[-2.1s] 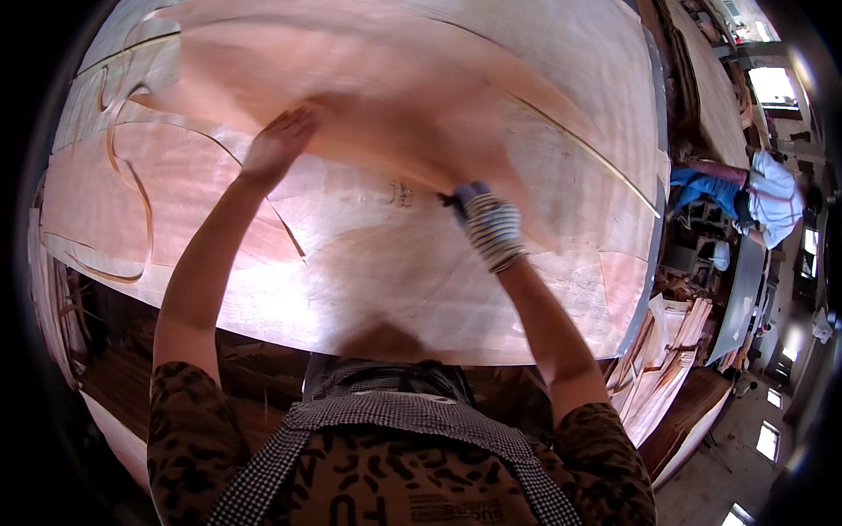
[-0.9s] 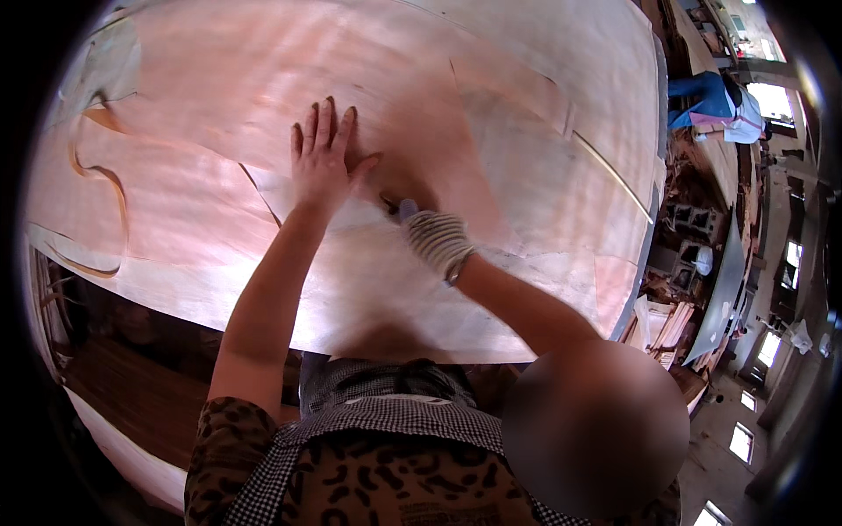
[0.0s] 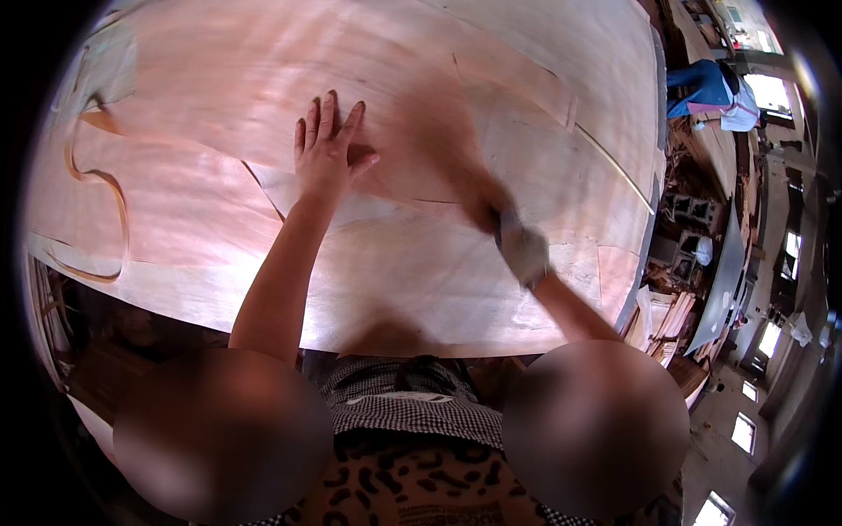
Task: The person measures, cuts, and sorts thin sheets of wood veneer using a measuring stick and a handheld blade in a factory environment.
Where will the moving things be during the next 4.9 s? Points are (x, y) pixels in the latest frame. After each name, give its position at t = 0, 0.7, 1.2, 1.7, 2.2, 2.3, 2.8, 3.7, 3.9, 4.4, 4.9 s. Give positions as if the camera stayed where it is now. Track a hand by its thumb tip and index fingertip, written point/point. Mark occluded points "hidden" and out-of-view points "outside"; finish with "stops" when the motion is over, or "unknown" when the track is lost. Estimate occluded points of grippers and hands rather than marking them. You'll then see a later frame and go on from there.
large pink veneer sheet: (309, 103) (309, 103) (326, 61) (307, 58) outside outside outside stops
small dark handheld blade: (495, 218) (521, 168) (412, 191) (430, 194) (418, 188) (416, 187) (434, 173) (212, 262) (112, 267) (40, 233) hidden
left hand: (371, 154)/(362, 104) (377, 185)/(393, 157) (387, 152)/(389, 149) (265, 112)/(263, 112) outside unknown
right hand: (498, 226)/(501, 213) (503, 185)/(524, 160) (427, 201)/(425, 190) (441, 202)/(436, 189) (435, 203)/(432, 182) (433, 199)/(430, 183) (438, 184)/(442, 177) (207, 266)/(208, 254) (111, 273)/(114, 263) (38, 237)/(42, 231) unknown

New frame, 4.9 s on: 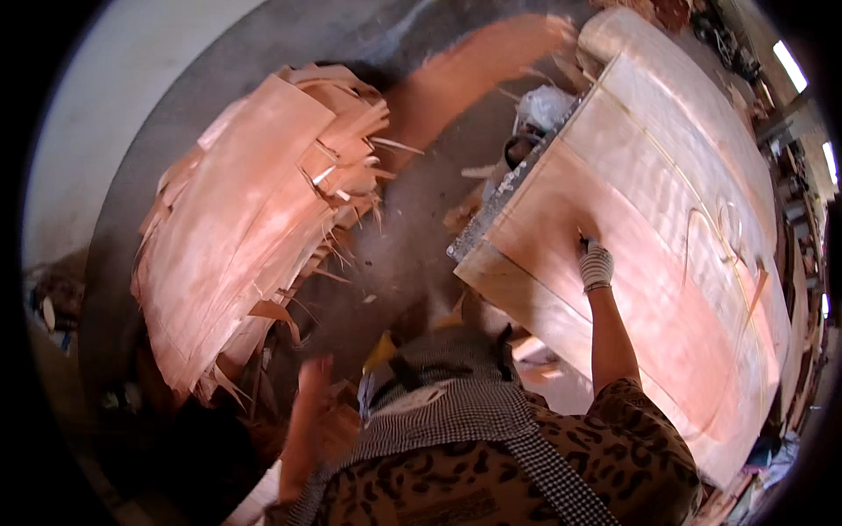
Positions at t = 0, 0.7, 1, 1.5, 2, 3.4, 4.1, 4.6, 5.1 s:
small dark handheld blade: (583, 243) (592, 275) (532, 228) (521, 91) (475, 107) hidden (435, 384) (494, 354) (496, 283)
long white tape strip: hidden hidden (523, 108) (490, 83) (497, 95) (411, 245) (459, 361) (481, 325) (486, 264)
left hand: (332, 366)/(328, 364) (475, 141)/(476, 142) (523, 103)/(521, 100) (429, 116)/(433, 118) (519, 85)/(519, 97) (473, 189)/(472, 185) (457, 318)/(478, 322) (455, 257)/(482, 256) (456, 253)/(487, 251)
right hand: (584, 249)/(588, 244) (590, 271)/(592, 270) (525, 224)/(535, 224) (544, 88)/(540, 96) (480, 108)/(481, 108) (275, 391)/(279, 403) (482, 404)/(481, 400) (504, 337)/(502, 335) (487, 272)/(485, 278)

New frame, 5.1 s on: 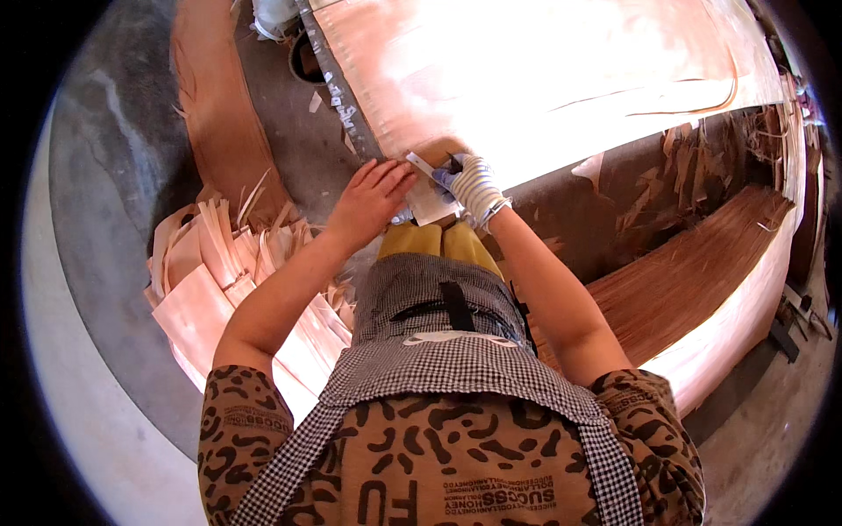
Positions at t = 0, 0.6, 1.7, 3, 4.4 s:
small dark handheld blade: (451, 167) (574, 150) (693, 145) outside (737, 166)
long white tape strip: (424, 167) (539, 176) (649, 204) (599, 56) (718, 158)
left hand: (397, 205)/(411, 171) (468, 165)/(472, 141) (418, 66)/(416, 62) outside (706, 79)/(706, 71)
right hand: (434, 173)/(439, 175) (562, 151)/(557, 147) (689, 143)/(688, 140) outside (735, 149)/(730, 158)

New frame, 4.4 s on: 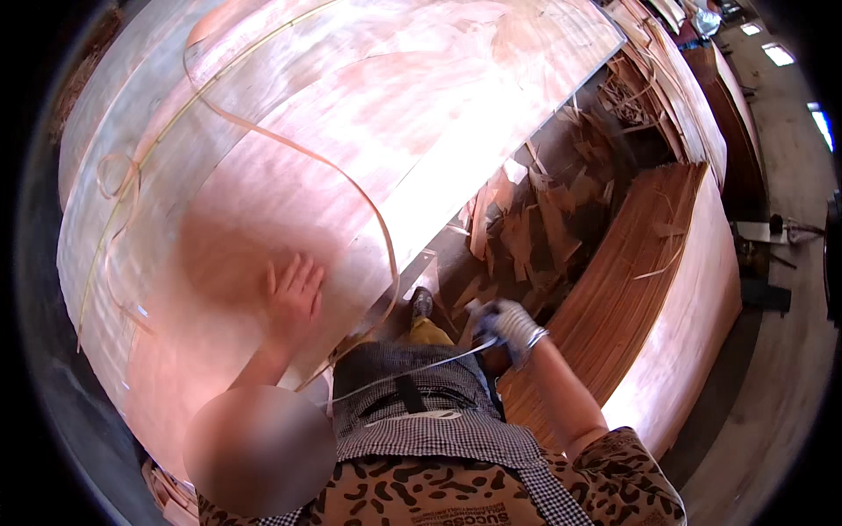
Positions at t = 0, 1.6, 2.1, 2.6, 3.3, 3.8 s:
small dark handheld blade: (487, 329) (492, 96) (462, 24) (512, 18) (583, 44) (582, 13)
long white tape strip: (414, 370) (505, 143) (499, 71) (522, 57) (580, 49) (595, 32)
left hand: (314, 294)/(317, 270) (488, 100)/(486, 83) (450, 36)/(450, 22) (493, 17)/(488, 4) (505, 35)/(502, 22) (557, 14)/(556, 4)
right hand: (469, 309)/(475, 318) (491, 95)/(495, 95) (453, 29)/(455, 35) (503, 18)/(504, 24) (579, 43)/(575, 43) (576, 12)/(575, 15)

